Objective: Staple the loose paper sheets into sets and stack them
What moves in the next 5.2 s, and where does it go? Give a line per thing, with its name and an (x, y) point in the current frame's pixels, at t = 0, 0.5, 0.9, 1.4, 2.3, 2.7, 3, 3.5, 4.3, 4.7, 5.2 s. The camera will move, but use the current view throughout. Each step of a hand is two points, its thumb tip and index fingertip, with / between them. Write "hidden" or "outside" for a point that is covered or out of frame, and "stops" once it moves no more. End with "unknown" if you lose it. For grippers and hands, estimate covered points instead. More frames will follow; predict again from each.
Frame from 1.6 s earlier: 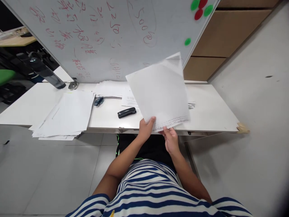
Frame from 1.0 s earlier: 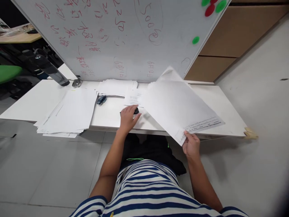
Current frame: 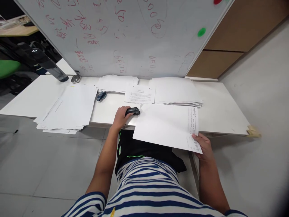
paper set with printed edge: (167, 127) (169, 127) (167, 127) (155, 127) (160, 124) (158, 123) (158, 121) (216, 86) (81, 94) (76, 103) (72, 111)
left hand: (131, 113)/(132, 109) (131, 113)/(130, 108) (131, 113)/(130, 108) (136, 113)/(134, 107) (137, 104)/(139, 103) (137, 104)/(138, 104) (134, 99)/(135, 99) (131, 108)/(132, 107) (82, 110)/(82, 112) unknown
right hand: (192, 135)/(191, 131) (195, 135)/(193, 132) (192, 136)/(190, 132) (179, 134)/(176, 130) (184, 124)/(183, 123) (182, 123)/(181, 122) (182, 122)/(181, 120) (213, 122)/(216, 116) (156, 122)/(158, 111) (161, 114)/(162, 108) (163, 109)/(161, 108)

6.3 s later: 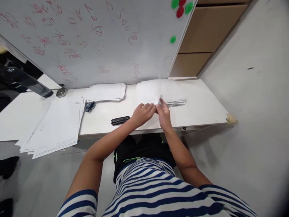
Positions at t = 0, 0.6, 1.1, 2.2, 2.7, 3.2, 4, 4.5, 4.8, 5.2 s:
black stapler: (121, 121) (124, 120) (123, 119) (122, 120) (122, 121) (121, 119) (113, 123) stops
single sheet with printed title and text: (151, 95) (208, 114) (201, 115) stops
paper set with printed table: hidden hidden hidden (156, 92) (158, 93) (148, 88) (154, 106) (151, 103) (135, 105) (78, 121)
blank white sheet: hidden hidden hidden hidden hidden hidden hidden (165, 99) (168, 95) (169, 81)
left hand: (151, 110)/(156, 106) (129, 121)/(124, 115) (130, 120)/(125, 115) (129, 120)/(125, 115) (129, 121)/(125, 115) (127, 118)/(122, 110) (132, 110)/(132, 112) (123, 100)/(128, 107) (121, 104)/(125, 107) (66, 142)/(72, 145)
right hand: (158, 104)/(160, 98) (201, 120)/(218, 119) (168, 107)/(169, 102) (148, 105)/(146, 103) (153, 103)/(150, 99) (170, 96)/(170, 98) (181, 91)/(184, 92) (186, 89)/(185, 92) (195, 88)/(191, 91) (183, 95)/(186, 93)

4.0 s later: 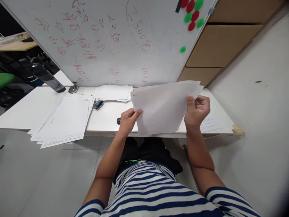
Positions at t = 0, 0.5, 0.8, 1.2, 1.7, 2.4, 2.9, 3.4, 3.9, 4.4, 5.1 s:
black stapler: (120, 121) (120, 121) (120, 121) (120, 121) (120, 121) (120, 121) (120, 121) (129, 118) (128, 119) stops
paper set with printed table: (163, 108) (160, 105) (145, 105) (96, 113) (136, 105) (155, 106) (147, 102) (170, 121) (164, 131) (151, 132) (153, 128)
blank white sheet: hidden (173, 103) (175, 100) (176, 87) (163, 97) stops
left hand: (141, 110)/(140, 113) (134, 100)/(137, 107) (132, 104)/(134, 106) (83, 131)/(84, 135) (117, 112)/(115, 113) (140, 114)/(135, 104) (139, 109)/(137, 108) (137, 120)/(132, 111) (128, 120)/(127, 116) (130, 121)/(128, 115) (137, 107)/(133, 106)
right hand: (190, 96)/(192, 98) (195, 95)/(193, 98) (203, 95)/(198, 98) (190, 102)/(192, 100) (168, 107)/(175, 98) (172, 114)/(172, 111) (168, 118)/(178, 111) (175, 132)/(178, 128) (182, 138)/(180, 137) (168, 136)/(166, 136) (171, 124)/(171, 124)

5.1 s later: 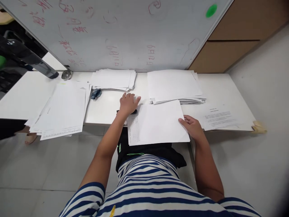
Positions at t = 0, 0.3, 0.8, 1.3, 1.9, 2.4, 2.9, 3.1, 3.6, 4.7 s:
black stapler: (127, 112) (127, 113) (130, 111) (129, 109) (129, 108) (129, 107) (129, 107) (129, 107) (130, 105) (130, 105)
paper set with printed table: (157, 123) (158, 124) (159, 121) (195, 105) (131, 95) (55, 110) (65, 110) (61, 114) stops
left hand: (139, 97)/(135, 96) (141, 99)/(137, 97) (131, 92)/(134, 92) (130, 111)/(129, 102) (124, 119)/(124, 114) (39, 121)/(40, 123) (48, 113)/(42, 114) (80, 109)/(75, 103) (133, 107)/(129, 101) (133, 106)/(129, 101)
right hand: (179, 119)/(178, 118) (180, 121)/(182, 123) (181, 119)/(182, 122) (218, 116)/(222, 117) (147, 129)/(144, 127) (169, 109)/(167, 109) (169, 110)/(166, 109) (167, 106)/(165, 103) (157, 103)/(160, 92) (158, 104)/(155, 98)

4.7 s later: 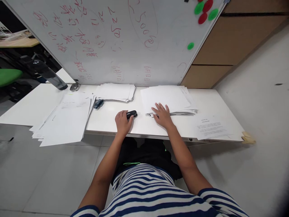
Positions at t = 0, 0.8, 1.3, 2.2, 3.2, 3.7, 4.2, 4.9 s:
black stapler: (129, 115) (129, 115) (127, 115) hidden (124, 118) (124, 118) (128, 115) (129, 117)
white paper set with round stamp: (163, 99) (163, 100) (154, 97) (153, 103) (160, 103) (147, 93) (172, 117) (156, 128)
left hand: (132, 116)/(128, 111) (132, 116)/(128, 111) (131, 116)/(126, 111) (133, 112)/(133, 112) (140, 116)/(140, 116) (139, 113)/(139, 110) (129, 117)/(124, 113) (130, 119)/(127, 115)
right hand: (154, 114)/(152, 109) (156, 114)/(152, 109) (169, 102)/(166, 98) (163, 117)/(164, 111) (158, 121)/(159, 119) (159, 126)/(158, 122) (187, 132)/(187, 130) (176, 129)/(174, 125)

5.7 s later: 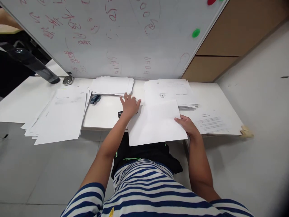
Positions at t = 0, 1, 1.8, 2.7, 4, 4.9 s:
white paper set with round stamp: (156, 123) (155, 123) (178, 110) (147, 101) (58, 115) (58, 117)
left hand: (139, 99)/(137, 97) (124, 98)/(126, 95) (129, 114)/(127, 110) (128, 129)/(131, 119) (42, 134)/(39, 136) (138, 117)/(136, 109)
right hand: (174, 118)/(172, 117) (174, 118)/(172, 116) (200, 121)/(199, 120) (151, 125)/(156, 117) (162, 118)/(163, 112) (154, 105)/(158, 97)

